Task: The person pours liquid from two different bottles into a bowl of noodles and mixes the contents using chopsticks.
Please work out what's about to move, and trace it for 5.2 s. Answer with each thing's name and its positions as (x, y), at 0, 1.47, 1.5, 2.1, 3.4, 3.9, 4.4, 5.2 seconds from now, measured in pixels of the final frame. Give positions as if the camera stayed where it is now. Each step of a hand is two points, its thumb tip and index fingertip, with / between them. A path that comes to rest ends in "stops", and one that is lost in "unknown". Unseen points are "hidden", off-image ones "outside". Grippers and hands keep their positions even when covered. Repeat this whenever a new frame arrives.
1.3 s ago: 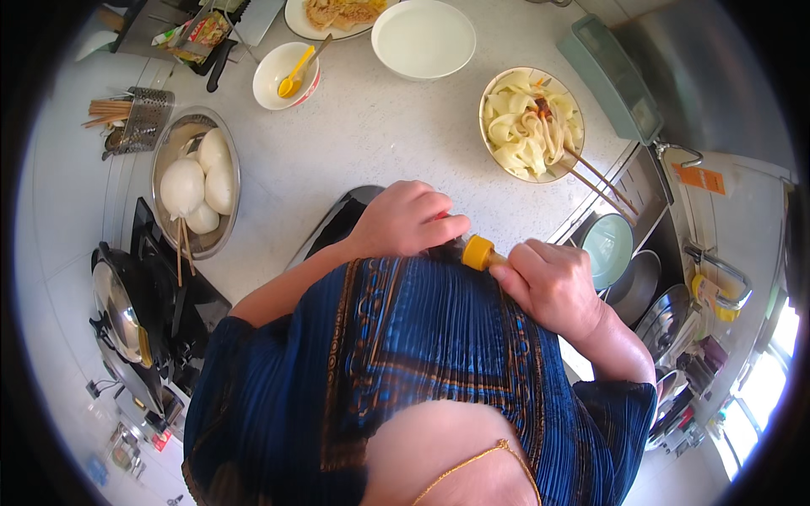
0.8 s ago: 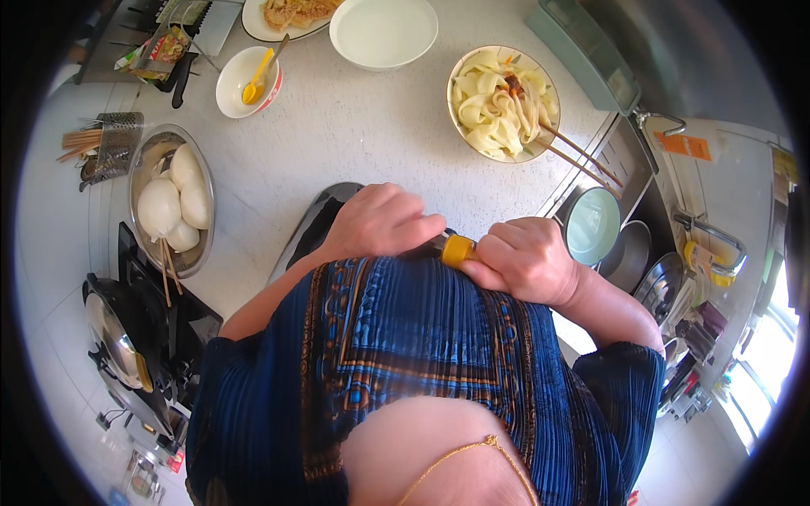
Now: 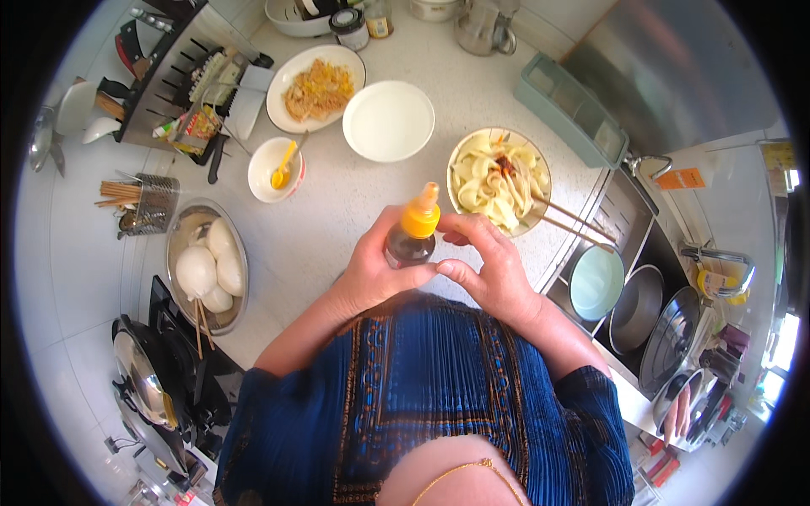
dark sauce bottle with yellow nozzle: (411, 238) (437, 247) (433, 243) (451, 237) (449, 234) (451, 266) (432, 253) (425, 264)
left hand: (435, 273)/(425, 215) (395, 189)/(416, 187) (391, 185)/(413, 184) (415, 194)/(426, 180) (475, 249)/(467, 214) (469, 282)/(467, 254) (457, 258)/(457, 237) (439, 269)/(441, 244)
right hand: (438, 268)/(442, 220) (419, 286)/(437, 213) (415, 282)/(437, 211) (434, 271)/(454, 203) (479, 231)/(497, 240) (480, 260)/(498, 252) (483, 246)/(473, 231) (514, 247)/(515, 273)

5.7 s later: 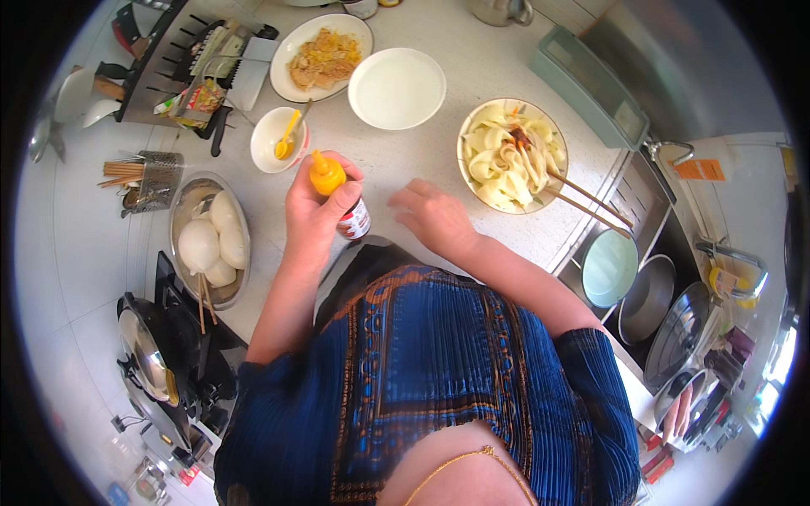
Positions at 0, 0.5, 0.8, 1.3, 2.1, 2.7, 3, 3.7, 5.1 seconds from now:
dark sauce bottle with yellow nozzle: (343, 202) (346, 200) (395, 216) (390, 215) (388, 195) (387, 182) (401, 187) (403, 214) (438, 228)
left hand: (361, 183)/(346, 167) (354, 198)/(337, 171) (413, 233)/(394, 181) (418, 250)/(406, 192) (409, 224)/(392, 181) (401, 214)/(397, 168) (418, 220)/(406, 172) (417, 243)/(406, 196) (455, 263)/(440, 208)
right hand: (403, 218)/(397, 207) (403, 217)/(397, 188) (395, 249)/(400, 196) (428, 257)/(431, 217) (599, 186)/(583, 179) (565, 274)/(569, 245) (560, 251)/(569, 227) (564, 207)/(566, 193) (574, 277)/(575, 265)

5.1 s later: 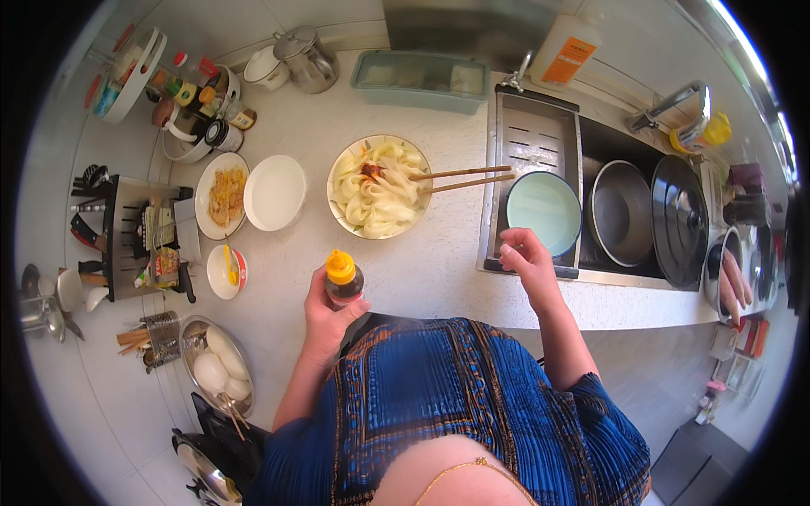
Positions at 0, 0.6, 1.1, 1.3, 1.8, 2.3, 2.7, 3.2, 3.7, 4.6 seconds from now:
dark sauce bottle with yellow nozzle: (343, 281) (326, 262) (487, 230) (531, 234) (501, 246) (403, 284) (392, 289) (330, 257) (312, 250) (323, 239)
left hand: (369, 300)/(341, 265) (352, 277)/(331, 241) (519, 243)/(461, 199) (560, 247)/(503, 205) (537, 252)/(473, 229) (426, 273)/(381, 270) (413, 279)/(372, 273) (355, 269)/(319, 236) (332, 274)/(307, 236) (337, 259)/(312, 225)
right hand: (504, 248)/(503, 236) (615, 250)/(632, 228) (747, 230)/(751, 235) (749, 215)/(753, 227) (738, 192)/(732, 209) (745, 185)/(742, 194) (750, 212)/(750, 212) (521, 234)/(519, 207) (458, 157)/(449, 170) (476, 161)/(464, 172)

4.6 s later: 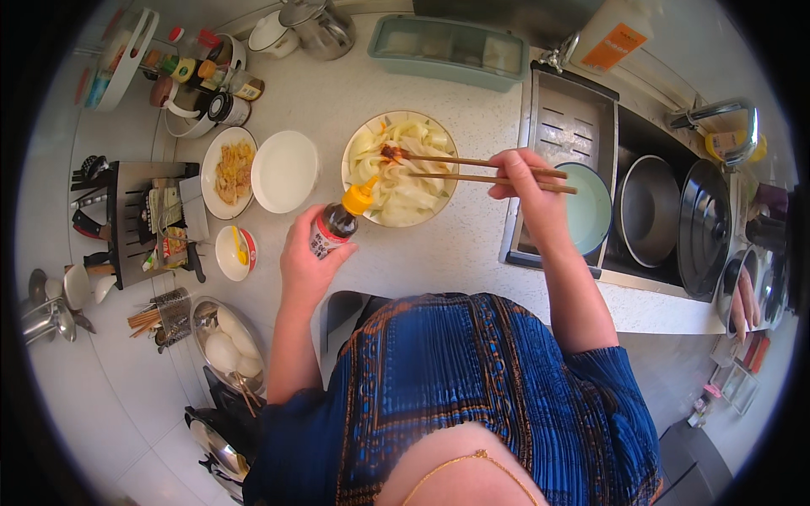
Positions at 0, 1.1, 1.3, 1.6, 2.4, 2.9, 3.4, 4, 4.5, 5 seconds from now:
dark sauce bottle with yellow nozzle: (335, 225) (318, 185) (321, 182) (327, 179) (329, 170) (312, 180) (312, 192) (320, 88) stops
pair of wooden chopsticks: (487, 171) (519, 185) (520, 187) (521, 187) (523, 188) (519, 186) (515, 187) (483, 159) (491, 171) (489, 152)
left hand: (351, 247)/(324, 210) (316, 210)/(306, 169) (315, 207)/(308, 167) (318, 204)/(315, 163) (318, 194)/(318, 154) (314, 207)/(298, 167) (323, 214)/(306, 170) (338, 96)/(311, 77) (341, 96)/(308, 85) (339, 166)/(329, 155)
right hand: (510, 154)/(494, 163) (545, 169)/(527, 177) (542, 170)/(525, 178) (543, 170)/(525, 179) (541, 171)/(525, 180) (542, 172)/(528, 180) (546, 172)/(529, 179) (515, 144)/(496, 156) (514, 148)/(499, 162) (500, 130)/(485, 144)

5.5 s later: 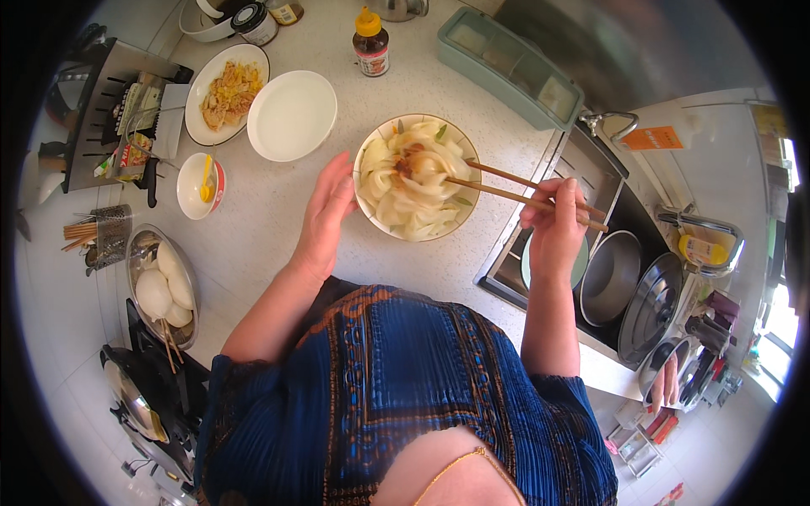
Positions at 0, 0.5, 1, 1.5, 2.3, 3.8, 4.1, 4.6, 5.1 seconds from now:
pair of wooden chopsticks: (526, 192) (449, 217) (534, 173) (515, 195) (478, 203) (505, 182) (469, 215) (537, 199) (497, 225)
bowl of wide noodles: (418, 177) (421, 177) (423, 179) (423, 181) (425, 181) (423, 180) (424, 180) (424, 183) (417, 207)
left hand: (345, 175)/(346, 155) (361, 196)/(347, 161) (364, 203)/(352, 160) (368, 205)/(353, 163) (368, 206)/(355, 164) (368, 206)/(351, 163) (368, 208)/(353, 164) (374, 218)/(362, 177) (368, 250)/(356, 207)
right hand: (568, 181)/(542, 187) (430, 211)/(437, 211) (556, 153)/(537, 159) (533, 178)/(513, 186) (456, 194)/(469, 194) (557, 170)/(533, 180) (446, 208)/(456, 208) (580, 185)/(554, 193) (519, 207)/(497, 217)

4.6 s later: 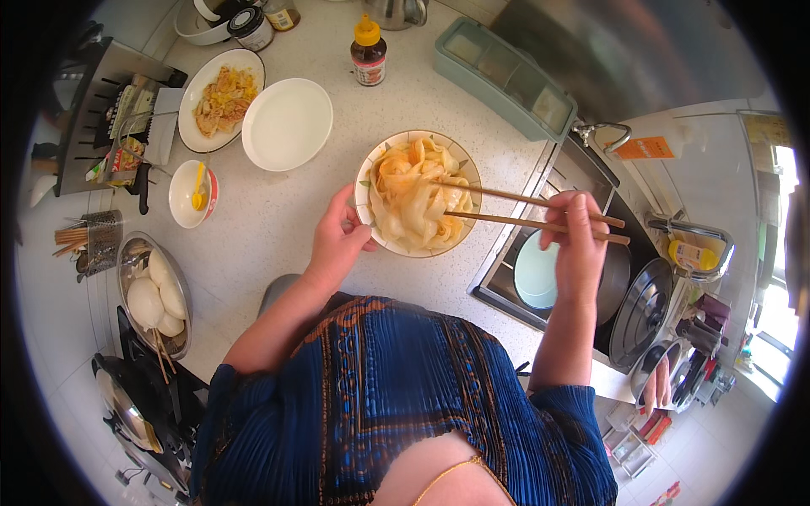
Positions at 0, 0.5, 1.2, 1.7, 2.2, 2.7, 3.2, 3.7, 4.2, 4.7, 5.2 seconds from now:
pair of wooden chopsticks: (532, 211) (490, 236) (488, 238) (456, 256) (494, 219) (507, 227) (482, 268) (471, 252) (514, 252) (513, 252) (468, 260)
bowl of wide noodles: (418, 194) (411, 219) (411, 219) (413, 220) (412, 220) (411, 219) (411, 220) (422, 221) (421, 228) stops
left hand: (369, 229)/(356, 187) (363, 260)/(350, 217) (365, 258)/(351, 215) (366, 259)/(352, 216) (362, 255)/(350, 213) (361, 256)/(350, 213) (364, 255)/(352, 213) (370, 259)/(365, 234) (362, 209)/(369, 198) (347, 233)/(355, 218) (355, 238)/(360, 219)
right hand: (574, 198)/(549, 205) (512, 218)/(490, 227) (491, 222)/(479, 231) (460, 251)/(460, 253) (514, 201)/(495, 211) (532, 209)/(511, 221) (467, 258)/(469, 261) (462, 243)/(463, 243) (535, 239)/(518, 244) (531, 237)/(509, 243) (454, 244)/(457, 252)

